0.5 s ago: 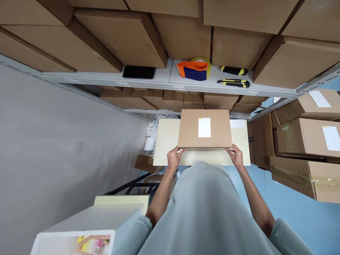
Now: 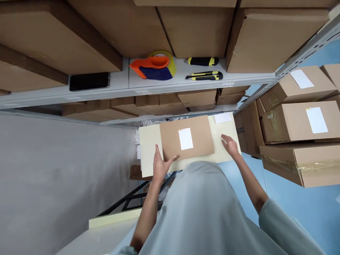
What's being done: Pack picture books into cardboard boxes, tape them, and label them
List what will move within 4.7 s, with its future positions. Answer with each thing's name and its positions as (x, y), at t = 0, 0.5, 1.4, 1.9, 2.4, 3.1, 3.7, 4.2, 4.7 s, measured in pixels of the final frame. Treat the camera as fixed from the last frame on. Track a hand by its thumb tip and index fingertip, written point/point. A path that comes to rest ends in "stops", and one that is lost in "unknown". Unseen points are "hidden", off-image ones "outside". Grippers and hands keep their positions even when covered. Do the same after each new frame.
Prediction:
white shipping label: (223, 118) (223, 118) (222, 116) (213, 118) (210, 120) (216, 121) (187, 151) (168, 135) (156, 138)
left hand: (177, 155)/(157, 144) (214, 129)/(207, 114) (222, 117)/(221, 109) (216, 118)/(214, 114) unknown
right hand: (222, 140)/(219, 136) (229, 121)/(225, 119) (227, 117)/(229, 109) (220, 118)/(216, 113) (219, 122)/(215, 115) (217, 120)/(217, 115) (187, 160)/(194, 160) (154, 157)/(167, 154) (139, 160)/(155, 157)

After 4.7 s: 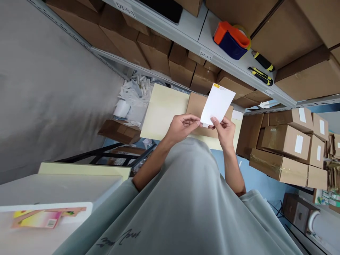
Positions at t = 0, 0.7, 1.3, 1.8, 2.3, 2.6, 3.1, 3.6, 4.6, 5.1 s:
white shipping label: (217, 106) (181, 124) (195, 119) (202, 120) (204, 120) (211, 124) (222, 129) (222, 129) (211, 125) (209, 119)
label backing paper: hidden hidden (137, 94) (48, 39) hidden hidden hidden hidden hidden hidden
left hand: (202, 122)/(200, 123) (178, 124)/(178, 126) (132, 97)/(132, 98) (135, 77)/(136, 71) (200, 120)/(198, 122) (209, 125)/(204, 125) (220, 130)/(214, 129) (216, 128)/(213, 128) (208, 125)/(205, 126) (205, 117)/(203, 120)
right hand: (212, 117)/(212, 121) (178, 122)/(180, 124) (204, 127)/(205, 130) (208, 130)/(208, 134) (203, 137)/(201, 136) (213, 137)/(210, 136) (229, 131)/(226, 132) (229, 132)/(229, 132) (218, 127)/(218, 129) (215, 120)/(214, 122)

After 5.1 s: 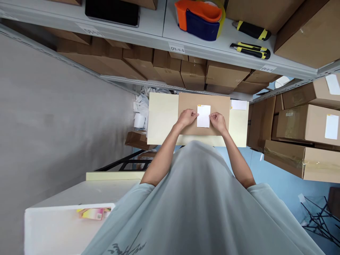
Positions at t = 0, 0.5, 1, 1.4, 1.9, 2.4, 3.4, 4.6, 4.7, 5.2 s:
white shipping label: (203, 116) (204, 116) (203, 115) (204, 116) (204, 116) (204, 116) (204, 116) (204, 116) (204, 116) (202, 105)
right hand: (210, 115)/(210, 118) (211, 116)/(209, 118) (210, 117)/(209, 118) (211, 117)/(210, 118) (204, 121)/(203, 111) (204, 125)/(206, 112) (204, 126)/(206, 113) (215, 130)/(219, 120) (222, 131)/(230, 123) (222, 133)/(226, 123)

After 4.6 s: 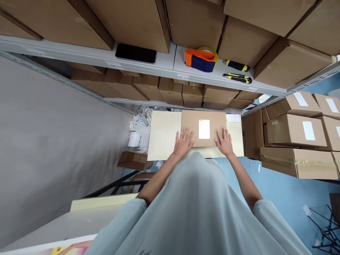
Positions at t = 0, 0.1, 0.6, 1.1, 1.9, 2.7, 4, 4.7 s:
taped brown cardboard box: (204, 129) (204, 128) (204, 128) (197, 126) (197, 128) (194, 139) (296, 223) outside
white shipping label: (204, 129) (204, 129) (204, 118) hidden hidden hidden (306, 216) outside
left hand: (194, 141)/(192, 131) (190, 143)/(182, 132) (183, 138)/(179, 130) (175, 123)/(173, 124) (173, 124)/(170, 121) (173, 138)/(169, 131) (286, 208)/(279, 197) (330, 193)/(325, 186)
right hand: (215, 139)/(218, 131) (222, 140)/(228, 133) (223, 140)/(225, 132) (218, 126)/(220, 122) (219, 127)/(220, 124) (218, 140)/(221, 135) (317, 253)/(309, 244) outside

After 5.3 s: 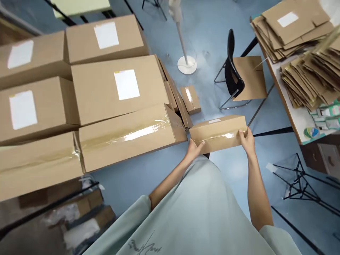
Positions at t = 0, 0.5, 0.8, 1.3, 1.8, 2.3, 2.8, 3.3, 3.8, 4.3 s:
taped brown cardboard box: (218, 135) (208, 105) (204, 102) (203, 99) (198, 115) (193, 117) (194, 116) (194, 116) hidden hidden
white shipping label: (215, 121) (200, 102) (195, 101) (196, 100) hidden hidden hidden hidden hidden hidden
left hand: (203, 142)/(198, 136) (205, 122)/(197, 122) (205, 120)/(197, 121) (205, 114)/(201, 117) (203, 124)/(203, 127) (199, 125)/(199, 128) (211, 125)/(211, 128) (200, 175)/(196, 172) outside/(152, 254) outside
right hand: (240, 130)/(241, 125) (222, 94)/(221, 92) (214, 88)/(213, 88) (209, 87)/(208, 87) (198, 109)/(196, 108) (195, 113)/(192, 111) unknown

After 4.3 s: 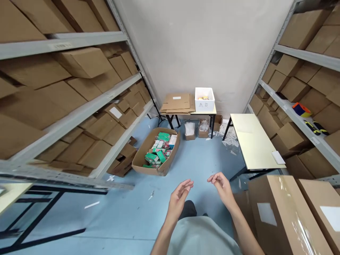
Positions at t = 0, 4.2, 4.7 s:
right hand: (212, 178)/(214, 182) (210, 97)/(209, 99) (200, 99)/(199, 101)

